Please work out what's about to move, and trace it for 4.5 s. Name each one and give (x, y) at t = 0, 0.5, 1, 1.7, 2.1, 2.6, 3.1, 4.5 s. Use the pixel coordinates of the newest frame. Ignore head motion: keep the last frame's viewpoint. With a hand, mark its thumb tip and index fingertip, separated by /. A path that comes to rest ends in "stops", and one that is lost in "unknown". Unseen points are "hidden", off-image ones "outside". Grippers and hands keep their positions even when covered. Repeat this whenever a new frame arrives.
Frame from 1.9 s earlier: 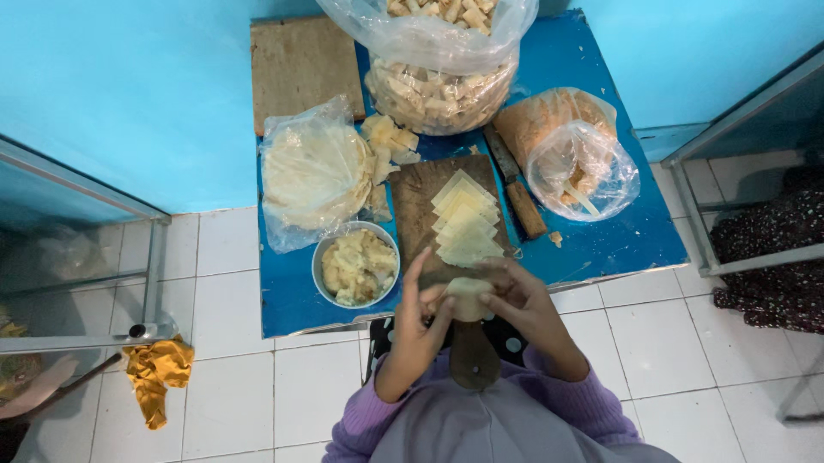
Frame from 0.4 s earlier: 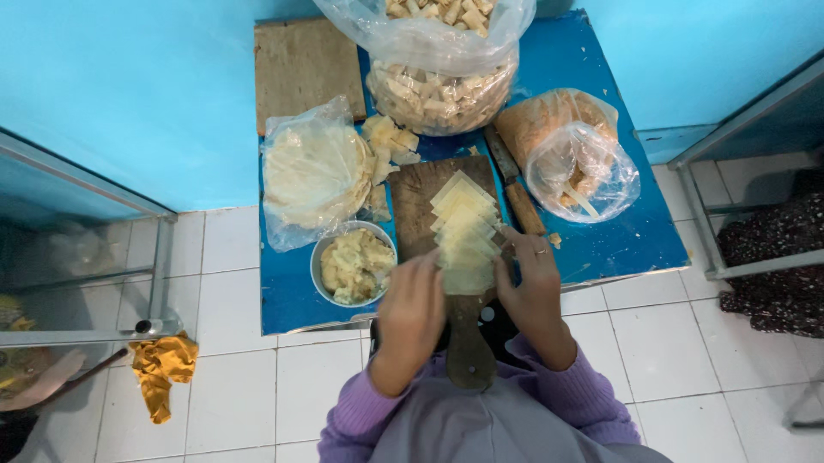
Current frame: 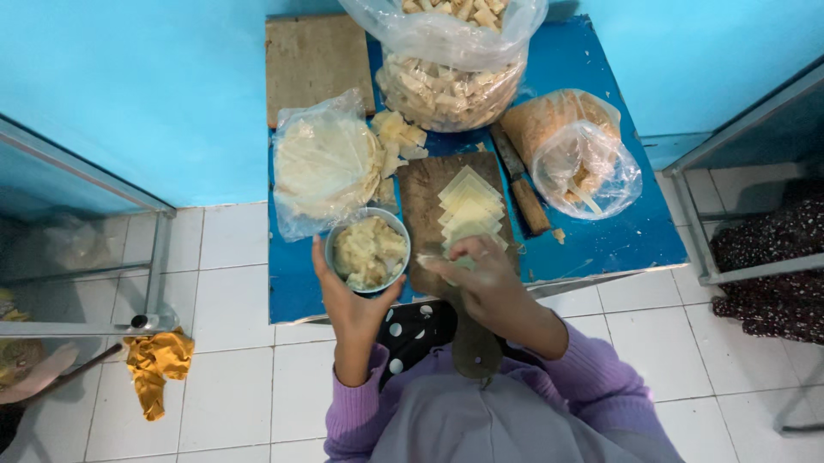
small bowl of pale yellow paste: (367, 251) (383, 255) (386, 257) (385, 257) (385, 257) (384, 256) (367, 254) (361, 256)
left hand: (403, 276)/(314, 240) (410, 282)/(358, 255) (413, 282)/(372, 260) (413, 281)/(370, 260) (413, 285)/(373, 258) (412, 282)/(367, 256) (403, 279)/(326, 244) (463, 286)/(465, 256)
right hand: (462, 279)/(428, 259) (430, 277)/(401, 262) (420, 289)/(400, 285) (439, 280)/(412, 273) (429, 293)/(401, 284) (446, 281)/(409, 270) (477, 261)/(453, 252) (483, 284)/(469, 250)

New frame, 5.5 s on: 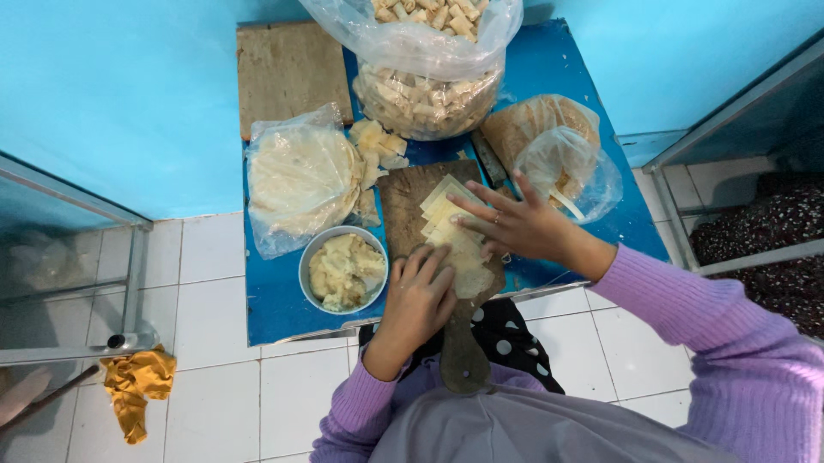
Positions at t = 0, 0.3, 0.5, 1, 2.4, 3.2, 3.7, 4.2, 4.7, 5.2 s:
small pale plastic spoon: (565, 202) (565, 202) (565, 202) (565, 202) (565, 202) (565, 202) (565, 202) (565, 202) (571, 204) (576, 188)
left hand: (450, 289)/(450, 271) (449, 288)/(449, 271) (449, 290)/(450, 271) (449, 289)/(450, 271) (446, 289)/(447, 270) (443, 291)/(449, 269) (446, 269)/(441, 229) (444, 270)/(441, 232) (449, 266)/(439, 230) (448, 275)/(440, 254)
right hand: (483, 254)/(452, 214) (476, 249)/(447, 202) (471, 246)/(450, 196) (485, 264)/(459, 218) (484, 236)/(463, 214) (493, 260)/(466, 247) (485, 209)/(451, 192) (477, 191)/(454, 169) (585, 192)/(589, 174) (582, 189)/(594, 172)

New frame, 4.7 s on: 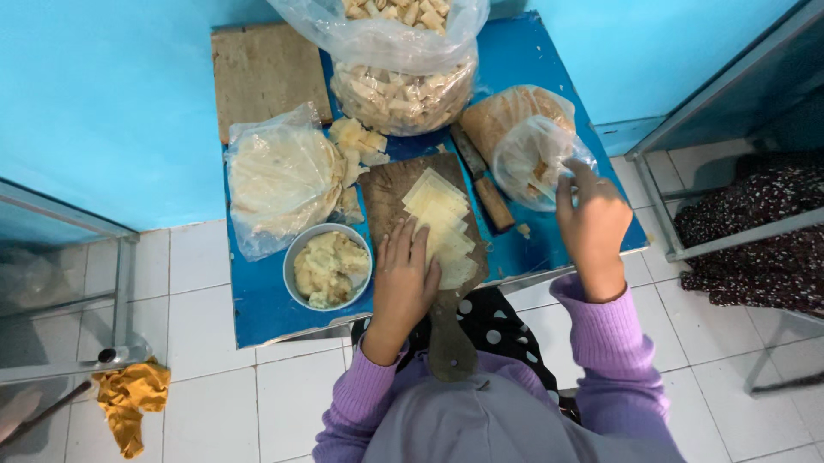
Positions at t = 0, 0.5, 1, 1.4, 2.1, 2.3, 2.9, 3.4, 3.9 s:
small pale plastic spoon: (550, 192) (554, 176) (548, 182) (576, 199) (561, 187) (561, 186) (485, 254) (465, 265) (563, 182)
left hand: (435, 260)/(423, 225) (434, 268)/(425, 247) (433, 279)/(413, 265) (429, 272)/(420, 264) (425, 275)/(413, 258) (425, 279)/(412, 258) (421, 276)/(408, 257) (418, 270)/(405, 263) (429, 279)/(430, 272)
right hand: (563, 180)/(566, 162) (561, 177)/(571, 160) (570, 181)/(587, 165) (601, 202)/(623, 190) (576, 187)/(587, 175) (585, 186)/(603, 172) (509, 249)/(520, 229) (489, 271)/(498, 267) (568, 196)/(591, 170)

